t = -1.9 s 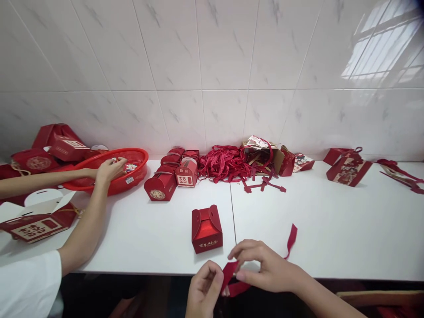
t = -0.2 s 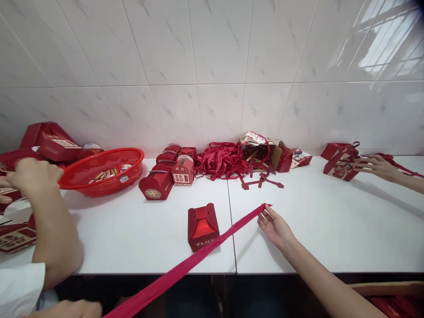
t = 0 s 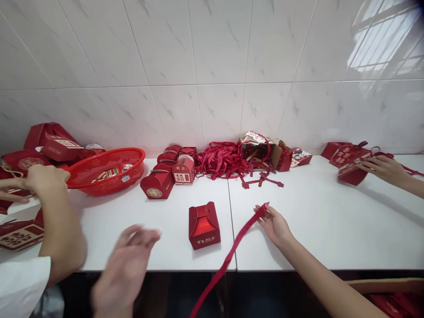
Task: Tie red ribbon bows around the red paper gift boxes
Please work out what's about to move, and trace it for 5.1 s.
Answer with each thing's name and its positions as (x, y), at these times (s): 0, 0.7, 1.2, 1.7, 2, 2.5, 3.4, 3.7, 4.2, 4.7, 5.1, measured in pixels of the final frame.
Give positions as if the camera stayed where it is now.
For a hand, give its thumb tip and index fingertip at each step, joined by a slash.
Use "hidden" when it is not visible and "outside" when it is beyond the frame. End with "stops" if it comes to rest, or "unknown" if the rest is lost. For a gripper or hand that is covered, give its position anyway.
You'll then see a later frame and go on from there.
shiny red square gift box: (204, 226) (224, 244) (225, 246) (220, 249) (216, 245) (218, 252) (222, 249) stops
red satin ribbon: (227, 261) (249, 258) (242, 253) (235, 256) (240, 237) (219, 239) (202, 233) (223, 236) (230, 235) (225, 234) (225, 232)
left hand: (160, 233)/(163, 215) (217, 246)/(229, 232) (223, 237)/(231, 235) (212, 225)/(217, 226) (209, 230)/(210, 218) (198, 229)/(201, 222) (174, 234)/(174, 238) (201, 228)/(200, 228) (206, 230)/(198, 245) (202, 257)/(204, 256) (201, 239)/(199, 238)
right hand: (264, 204)/(264, 208) (239, 234)/(249, 253) (227, 232)/(241, 246) (221, 226)/(219, 228) (287, 228)/(278, 236) (212, 229)/(215, 237) (240, 223)/(239, 226) (237, 244)/(242, 251) (252, 226)/(267, 236) (250, 259)/(247, 260) (261, 227)/(259, 226)

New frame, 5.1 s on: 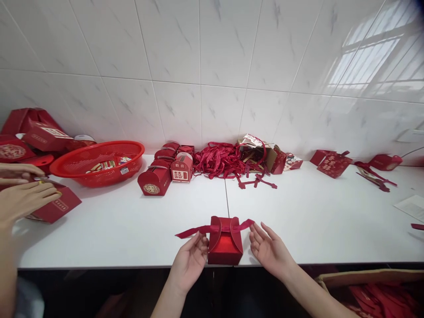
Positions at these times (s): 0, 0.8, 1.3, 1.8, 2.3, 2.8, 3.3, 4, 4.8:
red satin ribbon: (224, 229) (226, 227) (226, 226) (229, 228) (227, 230) (235, 205) (224, 214) (225, 234) (224, 232)
left hand: (201, 236)/(199, 234) (188, 229)/(187, 227) (182, 219)/(184, 219) (205, 192)/(209, 187) (213, 190)/(217, 183) (231, 208)/(230, 216) (220, 203)/(227, 222) (160, 234)/(158, 245) (215, 230)/(206, 229)
right hand: (258, 225)/(256, 223) (263, 221)/(263, 216) (271, 217)/(271, 213) (256, 193)/(254, 194) (256, 184)/(253, 183) (238, 213)/(231, 210) (243, 216)/(228, 220) (290, 232)/(291, 240) (237, 228)/(236, 220)

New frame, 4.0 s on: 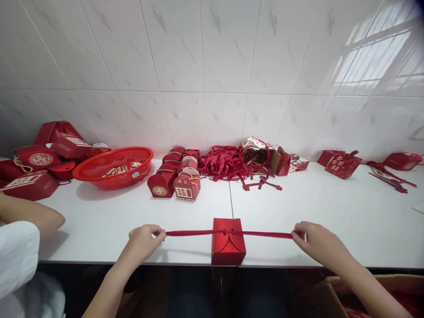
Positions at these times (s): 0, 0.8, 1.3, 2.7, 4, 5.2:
shiny red square gift box: (228, 241) (228, 241) (228, 241) (233, 249) (234, 246) (346, 166)
red satin ribbon: (228, 232) (227, 231) (228, 229) (233, 237) (234, 238) (353, 161)
left hand: (168, 231)/(166, 241) (218, 229)/(209, 227) (211, 246)/(208, 248) (228, 234)/(234, 240) (223, 235)/(217, 244) (192, 212)/(183, 199)
right hand: (292, 231)/(294, 240) (239, 227)/(238, 219) (254, 225)/(254, 235) (239, 242)/(238, 242) (258, 238)/(259, 243) (271, 224)/(269, 205)

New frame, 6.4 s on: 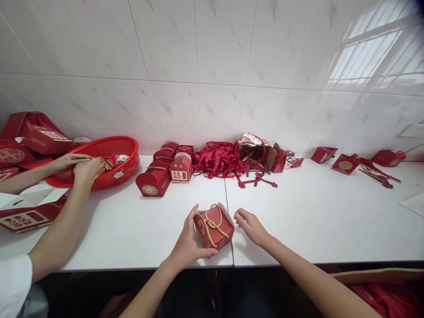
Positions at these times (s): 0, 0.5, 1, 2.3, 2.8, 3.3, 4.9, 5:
red gift box with gold cord handles: (214, 228) (215, 232) (218, 231) (214, 231) (221, 233) stops
left hand: (216, 249)/(196, 206) (199, 228)/(200, 224) (189, 221)/(188, 232) (161, 232)/(153, 239) (172, 231)/(170, 224) (170, 235)/(170, 231) (221, 210)/(211, 194) (221, 210)/(212, 194)
right hand: (234, 217)/(235, 223) (231, 219)/(231, 216) (238, 224)/(241, 224) (263, 214)/(265, 217) (251, 208)/(249, 205) (231, 183)/(231, 179) unknown

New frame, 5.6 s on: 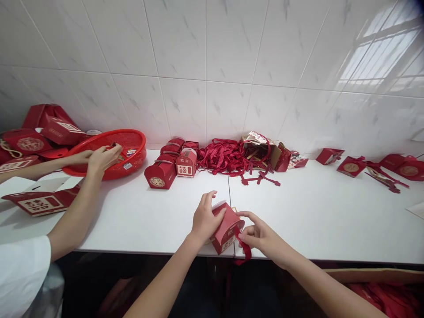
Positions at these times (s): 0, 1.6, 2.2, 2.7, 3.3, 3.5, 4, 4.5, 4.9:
red gift box with gold cord handles: (227, 229) (225, 227) (228, 235) (230, 237) (230, 236) (230, 237) (229, 237) (231, 235) (231, 234)
red satin ribbon: (244, 247) (245, 262) (240, 238) (242, 238) (242, 238) (242, 238) (241, 236) (232, 228) (231, 214)
left hand: (222, 208)/(218, 193) (220, 208)/(222, 199) (220, 224)/(217, 214) (217, 207)/(220, 215) (218, 209)/(219, 216) (218, 209)/(218, 217) (218, 208)/(217, 218) (199, 210)/(198, 217) (197, 206)/(197, 208)
right hand: (239, 233)/(237, 216) (240, 236)/(238, 241) (220, 214)/(225, 211) (218, 217)/(225, 213) (219, 218)/(225, 214) (219, 216)/(225, 214) (219, 214)/(225, 212) (235, 209)/(240, 211) (248, 226)/(251, 230)

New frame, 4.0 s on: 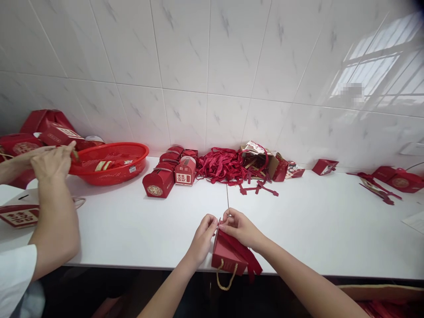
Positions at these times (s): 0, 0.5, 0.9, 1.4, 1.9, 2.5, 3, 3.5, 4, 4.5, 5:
red satin ribbon: (241, 249) (231, 240) (231, 225) (234, 232) (231, 231) (230, 231) (235, 230) (240, 231) (241, 231) (238, 214) (237, 214)
left hand: (218, 218)/(217, 229) (198, 221)/(197, 227) (197, 216)/(196, 218) (212, 223)/(201, 233) (205, 218)/(200, 221) (198, 228)/(205, 217) (197, 195)/(198, 192) (230, 186)/(232, 182) (236, 190)/(238, 198) (237, 210)/(233, 225) (201, 210)/(202, 212)
right hand: (219, 225)/(225, 223) (236, 220)/(240, 222) (249, 238)/(251, 242) (254, 234)/(260, 233) (260, 226)/(266, 230) (268, 224)/(261, 223) (283, 208)/(278, 204) (271, 191)/(266, 196) (265, 189)/(260, 190) (252, 212)/(238, 211) (280, 215)/(270, 209)

